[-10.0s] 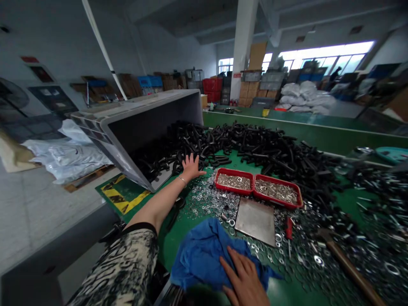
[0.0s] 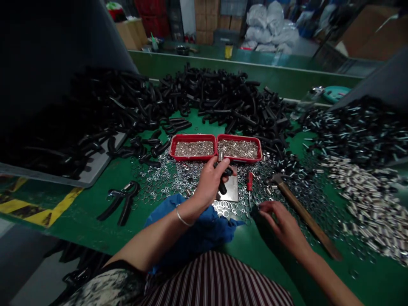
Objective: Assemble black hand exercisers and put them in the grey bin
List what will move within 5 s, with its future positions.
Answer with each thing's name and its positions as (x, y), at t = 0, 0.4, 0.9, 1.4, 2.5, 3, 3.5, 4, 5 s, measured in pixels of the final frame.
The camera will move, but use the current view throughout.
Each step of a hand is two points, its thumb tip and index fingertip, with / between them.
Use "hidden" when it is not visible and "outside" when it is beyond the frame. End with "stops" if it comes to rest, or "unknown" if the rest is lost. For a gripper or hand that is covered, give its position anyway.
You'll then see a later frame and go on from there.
black exerciser handle with adjuster slot: (223, 178) (216, 182) (216, 184) (213, 179) (211, 180) (207, 182) (210, 183) (218, 186) (230, 186)
silver coil spring: (221, 156) (217, 171) (218, 172) (206, 163) (213, 169) (211, 169) (213, 171) (216, 178) (225, 179)
black-knobbed adjustment screw: hidden hidden hidden (278, 169) (225, 183) (220, 182) (223, 184) (224, 186) hidden
left hand: (228, 160)/(228, 164) (221, 172)/(221, 175) (223, 175)/(224, 176) (212, 164)/(215, 168) (217, 171)/(220, 174) (216, 171)/(216, 175) (219, 174)/(220, 176) (217, 175)/(219, 177) (224, 185)/(225, 185)
right hand: (261, 212)/(260, 211) (226, 179)/(224, 181) (224, 181)/(225, 183) (276, 167)/(280, 169) (223, 188)/(225, 183) (223, 177)/(221, 195) (220, 184)/(222, 194) (222, 185)/(219, 198) (227, 228)/(220, 226)

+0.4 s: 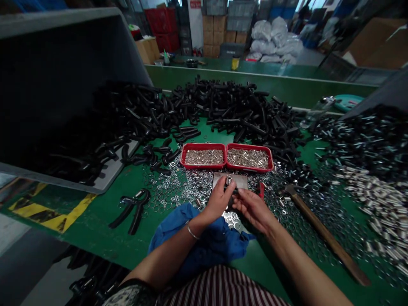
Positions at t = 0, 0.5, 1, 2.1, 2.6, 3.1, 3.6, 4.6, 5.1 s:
black exerciser handle with adjuster slot: (229, 194) (230, 196) (226, 190) (225, 191) (221, 193) (223, 194) (233, 198) (242, 197) (232, 195)
wooden-handled hammer: (322, 229) (322, 229) (322, 229) (322, 229) (322, 229) (322, 229) (322, 229) (322, 229) (307, 218)
silver coil spring: (229, 181) (230, 182) (218, 172) (226, 179) (223, 179) (225, 181) (229, 189) (236, 189) (239, 189)
black-knobbed adjustment screw: hidden hidden (290, 180) (237, 194) (233, 193) (235, 195) (237, 197) hidden hidden
left hand: (234, 183)/(233, 185) (235, 185)/(236, 186) (225, 174)/(227, 178) (230, 182)/(232, 185) (228, 182)/(228, 185) (232, 185)/(232, 187) (230, 186)/(232, 188) (235, 195)/(236, 195) (244, 165)/(246, 166)
right hand: (238, 190)/(236, 192) (237, 192)/(237, 194) (288, 178)/(293, 180) (236, 199)/(237, 194) (236, 188)/(233, 206) (233, 196)/(233, 205) (236, 197)/(232, 210) (240, 242)/(231, 239) unknown

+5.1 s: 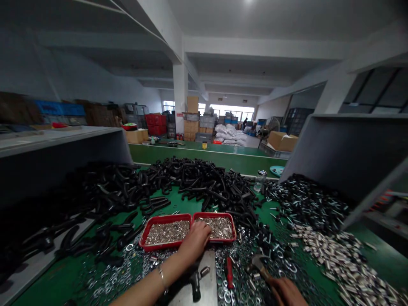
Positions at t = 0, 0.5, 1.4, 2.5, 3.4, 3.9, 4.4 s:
black exerciser handle with adjuster slot: (194, 283) (194, 283) (191, 282) (191, 282) (206, 304) (207, 291) outside
black hooked exerciser handle: hidden hidden hidden hidden hidden (144, 200) (160, 263)
wooden-handled hammer: (284, 301) (275, 291) (252, 301) (227, 286) (213, 291) stops
silver coil spring: (205, 271) (205, 271) (203, 271) (202, 271) (215, 273) (223, 274) (216, 301)
left hand: (207, 237)/(209, 237) (203, 225)/(206, 227) (193, 264)/(193, 264) (196, 302)/(195, 259) (151, 209)/(152, 209) (146, 205)/(145, 200) (154, 241)/(159, 227)

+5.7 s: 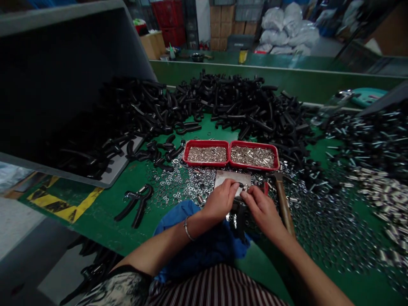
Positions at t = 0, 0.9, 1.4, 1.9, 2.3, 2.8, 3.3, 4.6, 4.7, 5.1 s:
black exerciser handle with adjuster slot: (241, 217) (232, 199) (232, 199) (232, 199) (232, 199) (232, 199) (232, 201) (224, 189) stops
black hooked exerciser handle: (232, 208) (224, 189) (224, 189) (227, 189) (230, 186) (230, 183) (236, 189) (237, 200) stops
wooden-handled hammer: (286, 212) (286, 212) (286, 212) (286, 212) (286, 212) (286, 212) hidden (313, 216) (315, 219) (303, 210)
silver coil spring: (243, 188) (236, 186) (236, 186) (236, 186) (236, 186) (236, 186) hidden (229, 183) stops
left hand: (237, 185)/(238, 186) (241, 169)/(235, 170) (240, 153)/(240, 155) (230, 180)/(232, 180) (231, 186)/(231, 188) (231, 186)/(228, 189) (236, 188)/(234, 190) (229, 193)/(224, 176) (227, 193)/(224, 180) (228, 195)/(227, 184)
right hand: (243, 194)/(246, 201) (254, 161)/(254, 162) (245, 155)/(243, 155) (251, 182)/(250, 182) (244, 178)/(245, 181) (248, 180)/(250, 178) unknown

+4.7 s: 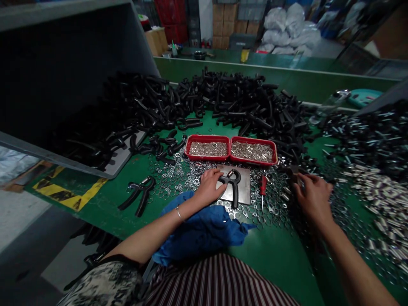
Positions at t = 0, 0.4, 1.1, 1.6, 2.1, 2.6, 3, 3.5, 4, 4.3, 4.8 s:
black exerciser handle with adjuster slot: (224, 180) (225, 181) (224, 183) (227, 182) (223, 187) (223, 187) (223, 187) (223, 187) (223, 190) (223, 192) (223, 187)
wooden-handled hammer: (309, 207) (297, 198) (297, 198) (297, 198) (297, 198) (297, 198) (297, 198) (297, 198) (297, 198) (297, 198) (309, 200)
red-handled screwdriver: (263, 186) (270, 175) (248, 170) (249, 157) (265, 182) stops
left hand: (227, 185)/(225, 173) (228, 186)/(227, 176) (228, 186)/(225, 176) (228, 185)/(225, 176) (211, 152)/(211, 152) (202, 147)/(203, 147) (204, 146)/(205, 146) (218, 173)/(218, 174) (230, 179)/(228, 179) (228, 183)/(231, 181) (207, 149)/(207, 150)
right hand: (291, 182)/(291, 179) (263, 177)/(270, 177) (239, 168)/(243, 168) (238, 159)/(237, 165) (256, 162)/(257, 162) (219, 147)/(220, 148) (220, 145)/(220, 146) (234, 181)/(234, 183) (233, 182)/(232, 182) (246, 186)/(240, 179) (297, 188)/(302, 192)

